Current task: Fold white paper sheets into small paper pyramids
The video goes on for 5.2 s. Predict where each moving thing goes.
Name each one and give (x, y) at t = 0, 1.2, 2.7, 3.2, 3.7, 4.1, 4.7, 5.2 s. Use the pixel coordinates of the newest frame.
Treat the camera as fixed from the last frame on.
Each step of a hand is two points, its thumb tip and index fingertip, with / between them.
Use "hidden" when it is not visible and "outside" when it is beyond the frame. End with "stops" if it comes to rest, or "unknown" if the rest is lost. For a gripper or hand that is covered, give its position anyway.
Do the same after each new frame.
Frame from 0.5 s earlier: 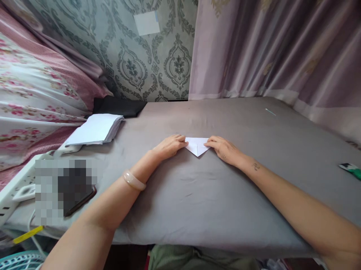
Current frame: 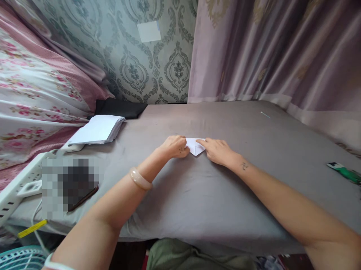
left hand: (186, 148)/(183, 149) (184, 145)/(182, 139) (189, 142)/(186, 145) (187, 145)/(187, 148) (186, 143)/(180, 149) (186, 143)/(179, 149) (185, 145)/(180, 148) (185, 145)/(194, 146)
right hand: (210, 148)/(199, 143) (206, 145)/(206, 136) (216, 143)/(209, 145) (212, 146)/(211, 150) (212, 143)/(216, 149) stops

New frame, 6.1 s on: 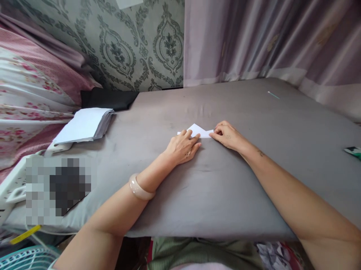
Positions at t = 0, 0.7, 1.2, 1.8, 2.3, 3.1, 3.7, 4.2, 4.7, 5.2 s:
folded white paper: (197, 131) (196, 132) (194, 131) (195, 132) (198, 132) (208, 112) (208, 128) (169, 123) (166, 125) (169, 126)
left hand: (201, 144)/(200, 135) (202, 147)/(201, 137) (194, 146)/(189, 140) (189, 145)/(184, 141) (186, 139)/(187, 134) (196, 120)/(196, 124) (199, 121)/(198, 117) (161, 104)/(166, 106) (158, 107)/(163, 109) (163, 112)/(164, 106)
right hand: (210, 134)/(215, 138) (212, 133)/(205, 133) (199, 144)/(194, 137) (210, 141)/(210, 142) (222, 129)/(217, 131) (235, 106)/(218, 114) (205, 127)/(204, 122) (173, 111)/(178, 108) (167, 115)/(163, 112) (171, 118)/(162, 107)

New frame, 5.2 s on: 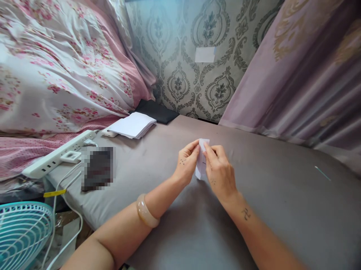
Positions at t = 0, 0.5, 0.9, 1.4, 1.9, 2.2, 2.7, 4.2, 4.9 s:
left hand: (203, 146)/(204, 140) (205, 148)/(207, 142) (205, 149)/(206, 143) (204, 148)/(206, 142) (206, 150)/(208, 143) (208, 151)/(211, 144) (209, 152)/(213, 144) (208, 146)/(208, 146) (204, 142)/(203, 143)
right hand: (207, 155)/(203, 141) (208, 154)/(206, 142) (209, 157)/(205, 143) (208, 152)/(205, 143) (210, 150)/(205, 144) (212, 148)/(208, 146) (213, 148)/(209, 148) (209, 150)/(204, 147) (204, 150)/(210, 145)

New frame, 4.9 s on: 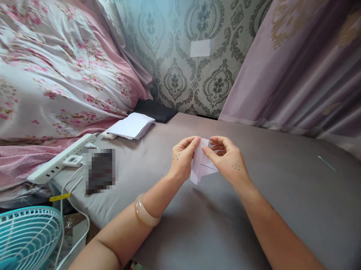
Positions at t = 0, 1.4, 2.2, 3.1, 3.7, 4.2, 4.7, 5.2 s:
folded white paper: (202, 161) (202, 163) (197, 162) (205, 163) (203, 169) (205, 171) (201, 163) (218, 158)
left hand: (202, 139)/(202, 140) (204, 141)/(201, 143) (202, 140)/(202, 141) (207, 144)/(205, 143) (206, 146)/(203, 149) (205, 148)/(201, 152) (195, 150)/(192, 152) (208, 154)/(204, 159)
right hand: (202, 147)/(209, 142) (203, 149)/(201, 140) (206, 153)/(197, 137) (207, 145)/(205, 147) (201, 150)/(200, 154) (203, 153)/(203, 157) (213, 162)/(203, 146) (212, 159)/(209, 158)

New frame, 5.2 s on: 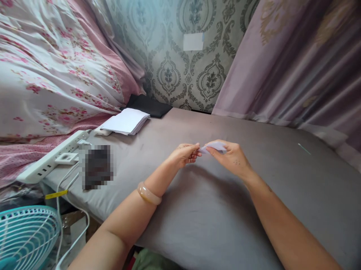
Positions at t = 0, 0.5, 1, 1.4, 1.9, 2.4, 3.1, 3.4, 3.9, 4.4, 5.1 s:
folded white paper: (213, 147) (226, 146) (226, 148) (224, 151) (225, 151) (224, 149) (214, 157) (209, 154) (207, 152) (206, 152) (203, 152)
left hand: (204, 145)/(201, 150) (218, 152)/(216, 152) (220, 152)/(220, 149) (220, 152)/(219, 151) (219, 151)/(219, 151) (218, 152)/(218, 152) (212, 142)/(211, 142) (205, 137)/(204, 138) (208, 140)/(206, 135) stops
right hand: (208, 148)/(205, 148) (222, 140)/(220, 139) (230, 134)/(224, 136) (232, 133)/(229, 134) (228, 139)/(221, 137) (225, 138)/(223, 139) (212, 144)/(211, 143) (212, 146)/(214, 140) (213, 148)/(208, 136) (212, 147)/(206, 136) (208, 138)/(203, 134)

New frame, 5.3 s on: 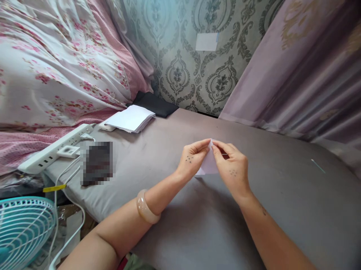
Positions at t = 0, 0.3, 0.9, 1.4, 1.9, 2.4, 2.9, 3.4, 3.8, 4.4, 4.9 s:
folded white paper: (209, 161) (211, 162) (209, 165) (207, 160) (213, 164) (209, 162) (207, 162) (206, 162) (204, 162) (205, 167) (207, 175)
left hand: (212, 149)/(213, 140) (214, 149)/(215, 141) (214, 143)/(214, 145) (208, 137)/(207, 139) (212, 143)/(212, 143) (211, 143)/(209, 144) (211, 142)/(207, 143) (210, 142)/(208, 142) (210, 142)/(209, 142) (212, 146)/(210, 146) (214, 152)/(210, 153)
right hand: (216, 146)/(211, 142) (215, 145)/(213, 141) (214, 146)/(212, 147) (211, 149)/(214, 142) (211, 148)/(212, 143) (209, 148)/(209, 140) (210, 149)/(208, 140) (211, 152)/(204, 138) (212, 153)/(205, 137) (217, 146)/(209, 149) (208, 154)/(210, 157)

